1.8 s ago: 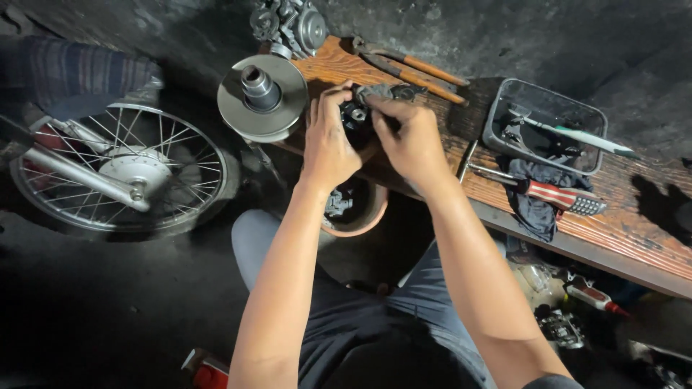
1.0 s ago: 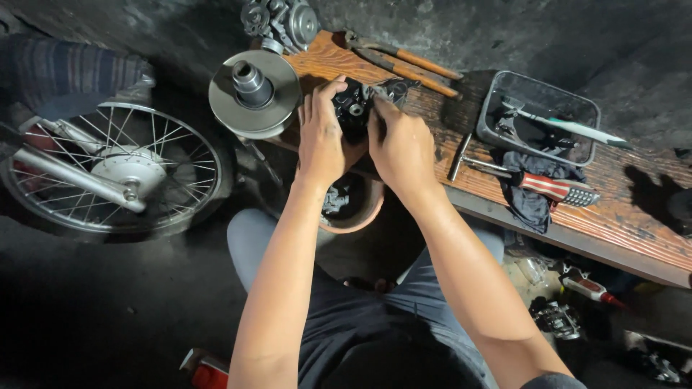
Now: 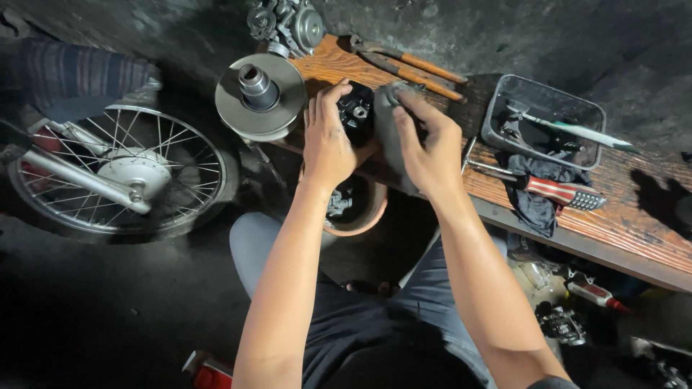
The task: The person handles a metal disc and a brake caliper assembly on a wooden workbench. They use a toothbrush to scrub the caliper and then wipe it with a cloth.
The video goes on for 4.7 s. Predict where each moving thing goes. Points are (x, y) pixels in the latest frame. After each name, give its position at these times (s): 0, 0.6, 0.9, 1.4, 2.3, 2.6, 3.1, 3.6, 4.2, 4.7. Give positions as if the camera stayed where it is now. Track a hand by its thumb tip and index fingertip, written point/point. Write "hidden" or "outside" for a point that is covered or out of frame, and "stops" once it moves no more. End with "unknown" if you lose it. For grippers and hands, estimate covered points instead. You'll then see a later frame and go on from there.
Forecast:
black brake caliper: (358, 112) (354, 107) (349, 103) (356, 99) (354, 99) (354, 99) (358, 95) (357, 95) (359, 97) (350, 100)
gray wiping cloth: (394, 128) (393, 132) (384, 132) (372, 127) (372, 110) (380, 113) (378, 121) (388, 132) (374, 125) (413, 159)
left hand: (373, 143)/(351, 91) (349, 128)/(345, 85) (369, 123)/(335, 75) (356, 134)/(349, 76) (356, 123)/(344, 72) (351, 113)/(339, 72) (345, 117)/(341, 68) (345, 118)/(345, 68) (339, 114)/(351, 65) (388, 181)/(347, 125)
right hand: (400, 111)/(394, 96) (399, 109)/(397, 95) (387, 119)/(397, 112) (360, 135)/(356, 117) (361, 112)/(362, 94) (369, 107)/(382, 107) (363, 122)/(370, 115) (390, 113)/(396, 106) (358, 132)/(363, 124) (426, 135)/(423, 122)

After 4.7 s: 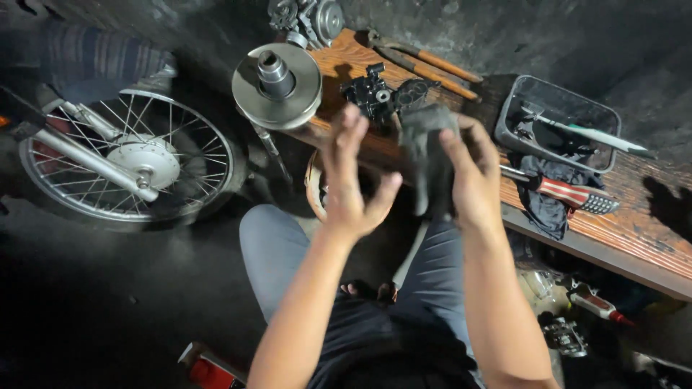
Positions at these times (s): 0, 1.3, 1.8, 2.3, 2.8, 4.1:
black brake caliper: (370, 95) (386, 95) (393, 116) (384, 119) (388, 124) (398, 148)
gray wiping cloth: (428, 157) (431, 123) (414, 159) (428, 165) (394, 114) (435, 124)
left hand: (403, 176)/(366, 119) (389, 96)/(378, 84) (407, 127)/(373, 91) (401, 139)/(362, 97) (392, 145)/(395, 115) (424, 161)/(396, 105)
right hand: (442, 133)/(440, 120) (450, 133)/(446, 106) (418, 147)/(426, 139) (432, 151)/(434, 145) (414, 134)/(409, 106) (425, 145)/(426, 138)

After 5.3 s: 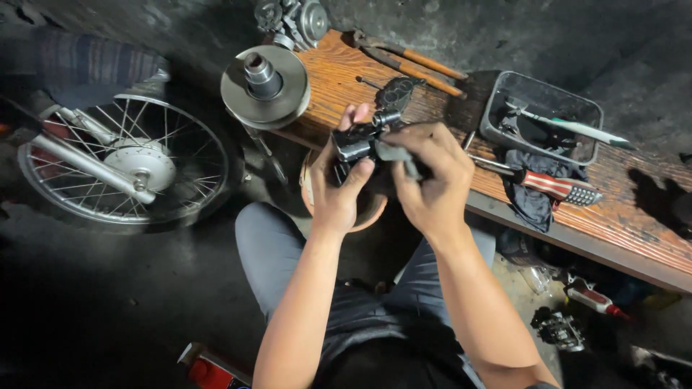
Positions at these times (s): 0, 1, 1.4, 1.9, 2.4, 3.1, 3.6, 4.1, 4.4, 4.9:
black brake caliper: (360, 142) (357, 141) (356, 131) (345, 120) (347, 113) (356, 103) (358, 108) (366, 110) stops
gray wiping cloth: (398, 155) (380, 139) (387, 123) (362, 96) (369, 102) (401, 128) (332, 150) (352, 123) (348, 113) (339, 112)
left hand: (376, 160)/(352, 111) (388, 152)/(363, 100) (379, 142)/(374, 96) (360, 150)/(347, 93) (360, 133)/(354, 81) (367, 121)/(339, 66) (327, 148)/(314, 122) (362, 122)/(353, 110) (360, 109)/(357, 98) (351, 114)/(343, 95)
right hand: (397, 150)/(386, 139) (385, 153)/(376, 125) (376, 136)/(384, 118) (378, 115)/(360, 114) (353, 114)/(369, 104) (411, 128)/(413, 122) (387, 140)/(387, 129) (355, 139)/(373, 82) (352, 144)/(370, 86) (347, 137)/(370, 74)

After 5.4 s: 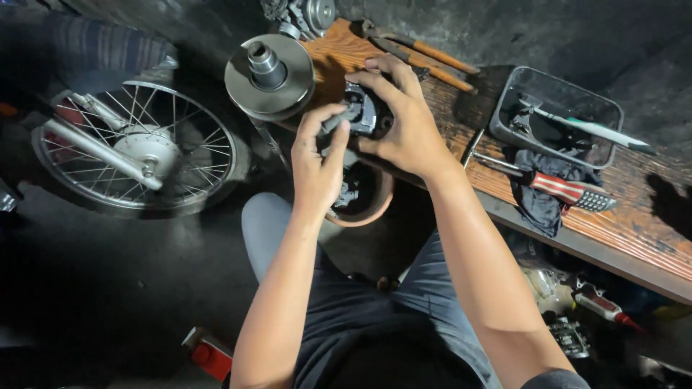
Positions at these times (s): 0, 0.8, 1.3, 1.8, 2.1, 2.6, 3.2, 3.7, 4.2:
black brake caliper: (365, 109) (358, 125) (354, 126) (355, 129) (358, 130) (356, 129) (357, 115) (357, 123) (365, 128)
gray wiping cloth: (337, 125) (328, 157) (324, 145) (335, 164) (329, 140) (333, 153) (350, 109) (334, 130) (402, 116)
left hand: (347, 129)/(344, 111) (332, 144)/(333, 127) (328, 143)/(336, 131) (329, 146)/(340, 135) (317, 140)/(322, 132) (335, 133)/(340, 121) (359, 132)/(359, 107) (342, 135)/(328, 120) (366, 117)/(366, 69)
right hand: (358, 144)/(351, 79) (364, 159)/(341, 93) (359, 162)/(338, 97) (362, 163)/(336, 100) (365, 164)/(338, 101) (363, 159)/(339, 97) (367, 149)/(359, 60) (354, 170)/(350, 62) (402, 107)/(406, 83)

